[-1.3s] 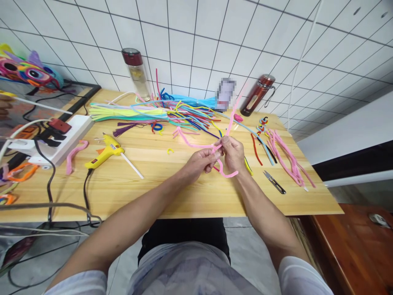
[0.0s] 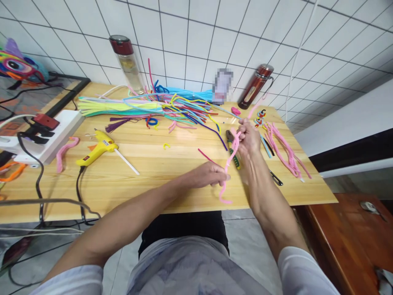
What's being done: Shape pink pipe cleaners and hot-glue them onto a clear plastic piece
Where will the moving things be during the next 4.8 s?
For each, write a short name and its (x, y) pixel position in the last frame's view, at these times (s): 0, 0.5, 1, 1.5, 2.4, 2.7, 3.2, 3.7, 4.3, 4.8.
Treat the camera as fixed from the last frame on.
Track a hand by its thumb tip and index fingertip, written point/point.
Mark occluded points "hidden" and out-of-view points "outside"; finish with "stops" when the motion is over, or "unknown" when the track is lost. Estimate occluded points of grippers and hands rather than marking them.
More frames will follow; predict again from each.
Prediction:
long pink pipe cleaner: (233, 152) (217, 164) (210, 156) (214, 150) (206, 144) (206, 141) (215, 141) (211, 146) (214, 148) (216, 149)
left hand: (230, 172)/(219, 180) (212, 145)/(205, 154) (213, 147)/(207, 157) (215, 154)/(211, 152) (205, 142)/(207, 145) (202, 141)/(203, 144) (191, 133)/(192, 136) (205, 137)/(205, 138) (211, 152)/(208, 158) (208, 152)/(207, 158)
right hand: (236, 119)/(236, 126) (232, 122)/(228, 127) (211, 137)/(209, 135) (214, 134)/(210, 138) (203, 144)/(204, 142) (203, 144)/(202, 143) (211, 141)/(211, 145) (208, 143)/(209, 149) (211, 134)/(210, 141) (211, 131)/(211, 136)

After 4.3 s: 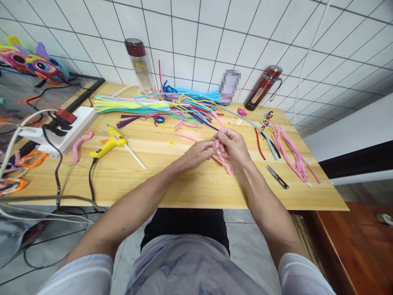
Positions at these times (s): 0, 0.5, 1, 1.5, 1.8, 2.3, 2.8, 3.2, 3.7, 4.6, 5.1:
long pink pipe cleaner: (218, 146) (220, 147) (230, 142) (223, 146) (220, 144) (222, 145) (220, 146) (225, 142) (235, 138) (250, 134) (248, 134)
left hand: (216, 150)/(212, 156) (213, 150)/(211, 156) (214, 152)/(212, 157) (220, 153)/(218, 154) (218, 151)/(216, 154) (218, 153)/(217, 152) (216, 152)/(216, 151) (216, 155)/(216, 154) (211, 139)/(210, 140) unknown
right hand: (216, 132)/(215, 139) (216, 129)/(215, 135) (233, 120)/(230, 127) (226, 125)/(222, 132) (221, 129)/(218, 135) (223, 126)/(219, 132) (221, 128)/(218, 134) (232, 124)/(225, 131) (246, 116)/(239, 124) (268, 116)/(259, 123) (264, 117)/(256, 123)

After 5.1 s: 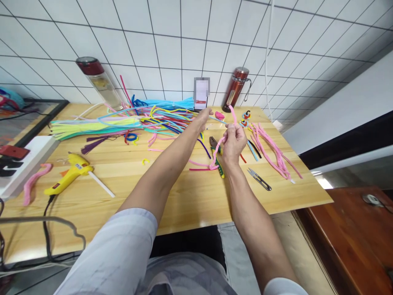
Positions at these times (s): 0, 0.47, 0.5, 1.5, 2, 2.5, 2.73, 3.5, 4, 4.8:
long pink pipe cleaner: (220, 142) (219, 142) (220, 142) (205, 156) (196, 160) (202, 159) (199, 154) (186, 180) (188, 181) (189, 185)
left hand: (212, 109)/(212, 111) (212, 109)/(212, 118) (213, 109)/(213, 119) (208, 154)/(203, 161) (200, 164)/(195, 170) (203, 168)/(198, 175) (199, 164)/(198, 172) (191, 156)/(191, 170) (192, 157)/(196, 165) (196, 160)/(195, 175)
right hand: (231, 122)/(226, 129) (229, 123)/(224, 128) (229, 123)/(224, 128) (202, 132)/(200, 136) (195, 137)/(194, 138) (210, 125)/(212, 128) (206, 117)/(209, 123) (186, 139)/(186, 143) (190, 138)/(190, 142) (196, 138)/(203, 149)

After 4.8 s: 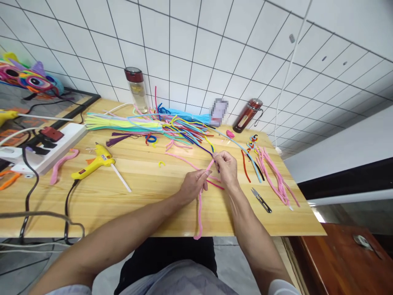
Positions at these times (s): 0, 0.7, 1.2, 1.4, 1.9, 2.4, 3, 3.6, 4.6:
long pink pipe cleaner: (201, 193) (202, 195) (197, 175) (195, 173) (193, 165) (191, 166) (192, 168) (197, 161) (200, 163)
left hand: (210, 172)/(207, 185) (211, 174)/(210, 186) (195, 155)/(201, 159) (194, 151)/(200, 155) (190, 146)/(192, 155) (188, 143)/(191, 153) (185, 140)/(191, 151) (200, 153)/(193, 162) (211, 166)/(205, 173)
right hand: (214, 153)/(218, 163) (214, 156)/(215, 163) (200, 160)/(200, 159) (191, 166)/(193, 171) (192, 166)/(194, 172) (191, 167)/(190, 170) (192, 172)/(189, 171) (201, 172)/(200, 174) (205, 182)/(202, 181)

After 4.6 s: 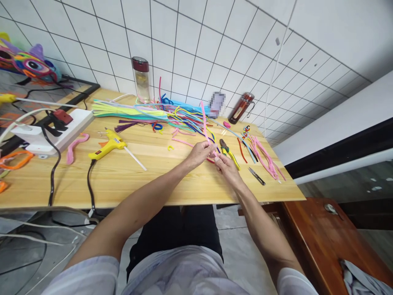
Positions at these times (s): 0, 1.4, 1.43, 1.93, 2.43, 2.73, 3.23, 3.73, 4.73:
long pink pipe cleaner: (209, 143) (207, 143) (206, 143) (207, 145) (220, 145) (213, 150) (213, 147) (215, 149) (206, 168)
left hand: (220, 143)/(213, 152) (216, 139)/(215, 147) (216, 139)/(215, 147) (215, 138)/(216, 146) (227, 154)/(220, 163) (216, 138)/(218, 150) (214, 143)/(216, 152) (218, 147)/(219, 155) (221, 145)/(221, 148)
right hand: (215, 157)/(211, 160) (215, 162)/(214, 168) (215, 162)/(214, 168) (215, 161)/(212, 167) (224, 119)/(218, 126) (219, 126)/(215, 132) (218, 128)/(213, 134) (229, 123)/(219, 132) (219, 128)/(211, 140)

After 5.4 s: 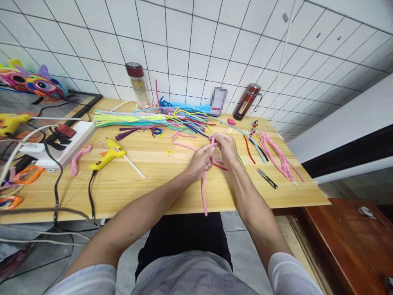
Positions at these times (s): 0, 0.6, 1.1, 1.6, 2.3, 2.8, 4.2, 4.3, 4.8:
long pink pipe cleaner: (204, 174) (205, 175) (208, 170) (207, 169) (207, 169) (209, 169) (213, 162) stops
left hand: (216, 145)/(220, 144) (218, 146)/(220, 144) (215, 145)/(221, 149) (218, 149)/(222, 150) (217, 147)/(220, 147) (220, 151)/(222, 149) stops

